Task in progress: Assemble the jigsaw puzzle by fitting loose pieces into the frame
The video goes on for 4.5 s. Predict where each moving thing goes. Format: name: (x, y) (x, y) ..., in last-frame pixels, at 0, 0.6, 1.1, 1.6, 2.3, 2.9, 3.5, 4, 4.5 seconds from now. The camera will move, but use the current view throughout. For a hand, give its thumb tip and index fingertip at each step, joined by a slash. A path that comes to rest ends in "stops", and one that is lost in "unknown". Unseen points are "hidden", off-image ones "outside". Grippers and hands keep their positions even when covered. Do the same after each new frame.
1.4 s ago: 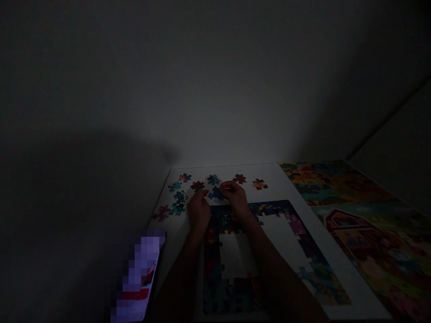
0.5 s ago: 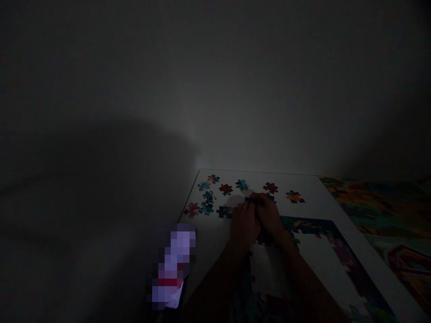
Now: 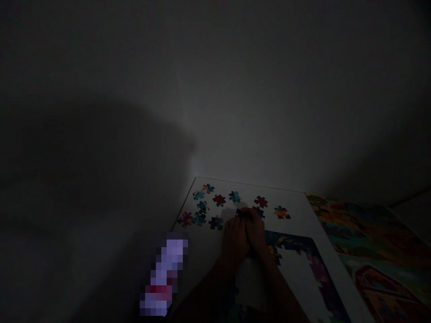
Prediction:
dark teal puzzle piece: (215, 223) (215, 223) (222, 219) (229, 215) (281, 253) (284, 254) (284, 254) (288, 254) (288, 254)

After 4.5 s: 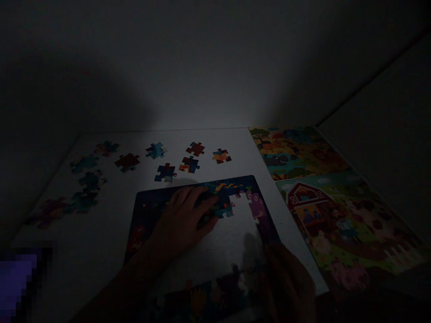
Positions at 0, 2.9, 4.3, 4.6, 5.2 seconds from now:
pink-purple puzzle piece: (47, 213) (178, 192) (241, 203) stops
right hand: (265, 275)/(263, 249) (164, 196)/(170, 186) (240, 234)/(247, 207) (263, 268)/(264, 240) (266, 269)/(265, 239)

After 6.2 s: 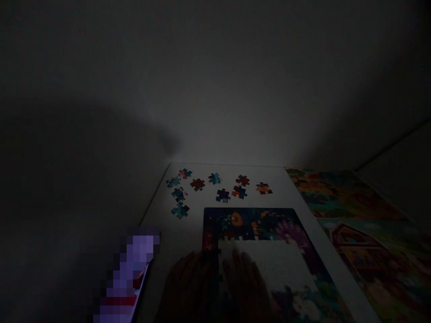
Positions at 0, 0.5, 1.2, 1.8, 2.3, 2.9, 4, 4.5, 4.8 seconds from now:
red puzzle piece: (242, 180) (242, 180) (242, 180) (242, 180) (242, 180) (242, 180) (241, 179) (241, 182) (226, 252)
left hand: (199, 282)/(209, 264) (204, 278)/(210, 263) (215, 287)/(214, 253) (212, 282)/(214, 251) (207, 280)/(212, 259) (206, 279)/(213, 257) (204, 278)/(210, 255) (208, 279)/(211, 257) (208, 277)/(211, 255)
right hand: (224, 291)/(225, 259) (221, 312)/(231, 266) outside/(258, 298) (276, 243)/(265, 233) (266, 186)/(267, 180) (270, 185)/(268, 182) (237, 182)/(244, 178) (239, 187)/(243, 182) (228, 252)/(231, 247)

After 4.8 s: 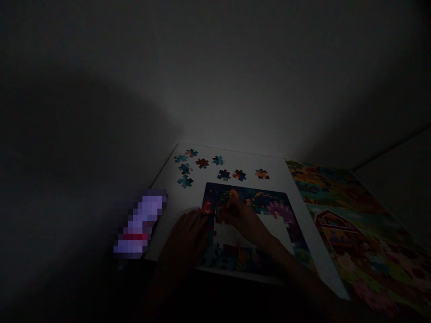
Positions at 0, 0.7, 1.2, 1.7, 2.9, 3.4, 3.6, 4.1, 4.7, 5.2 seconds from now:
red puzzle piece: (202, 163) (202, 163) (202, 163) (202, 163) (202, 163) (200, 164) (199, 163) (221, 168) (253, 169) (256, 170)
left hand: (204, 231)/(209, 217) (205, 233)/(213, 219) (206, 234)/(213, 221) (210, 224)/(212, 204) (237, 204)/(230, 187) (230, 199)/(233, 190) (222, 192)/(228, 189) (218, 193)/(225, 192) (218, 192)/(222, 192) (217, 190)/(220, 190)
right hand: (223, 215)/(226, 212) (221, 217)/(215, 213) (229, 221)/(222, 211) (257, 252)/(244, 240) (246, 191)/(239, 185) (196, 166)/(204, 159) (197, 167)/(201, 163) (222, 168)/(221, 167) (256, 170)/(254, 166) (240, 180)/(243, 174)

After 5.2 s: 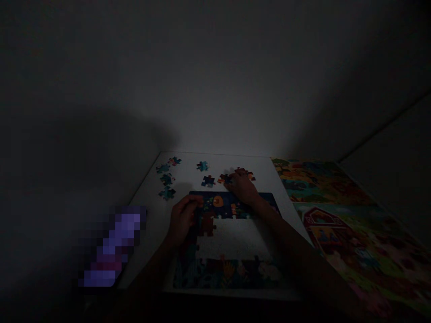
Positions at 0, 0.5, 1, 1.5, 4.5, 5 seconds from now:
blue and orange puzzle piece: (224, 179) (219, 203) (220, 225) (220, 225) (216, 230) (216, 230)
left hand: (197, 201)/(201, 200) (197, 203)/(204, 201) (199, 204)/(206, 203) (200, 205)/(208, 203) (211, 217)/(211, 201) (211, 219)/(212, 202)
right hand: (226, 185)/(228, 178) (228, 203)/(228, 195) (227, 225)/(223, 221) (223, 222)/(221, 224) unknown

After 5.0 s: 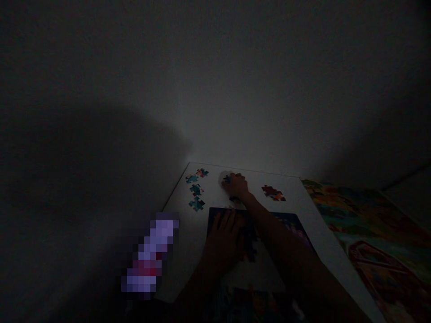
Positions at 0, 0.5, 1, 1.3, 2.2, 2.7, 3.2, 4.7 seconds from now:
red puzzle piece: (269, 191) (269, 191) (269, 191) (269, 191) (269, 191) (269, 191) (269, 191) (279, 191)
left hand: (243, 236)/(242, 218) (242, 236)/(243, 218) (236, 231)/(239, 217) (235, 232)/(238, 217) (235, 233)/(239, 218) (237, 237)/(241, 217) (236, 236)/(240, 218) (241, 236)/(242, 219)
right hand: (224, 182)/(231, 177) (200, 197)/(202, 194) (198, 203)/(201, 199) (195, 206)/(202, 197) (195, 206)/(197, 200) (210, 194)/(206, 190) (206, 194)/(203, 194) (275, 192)/(278, 183)

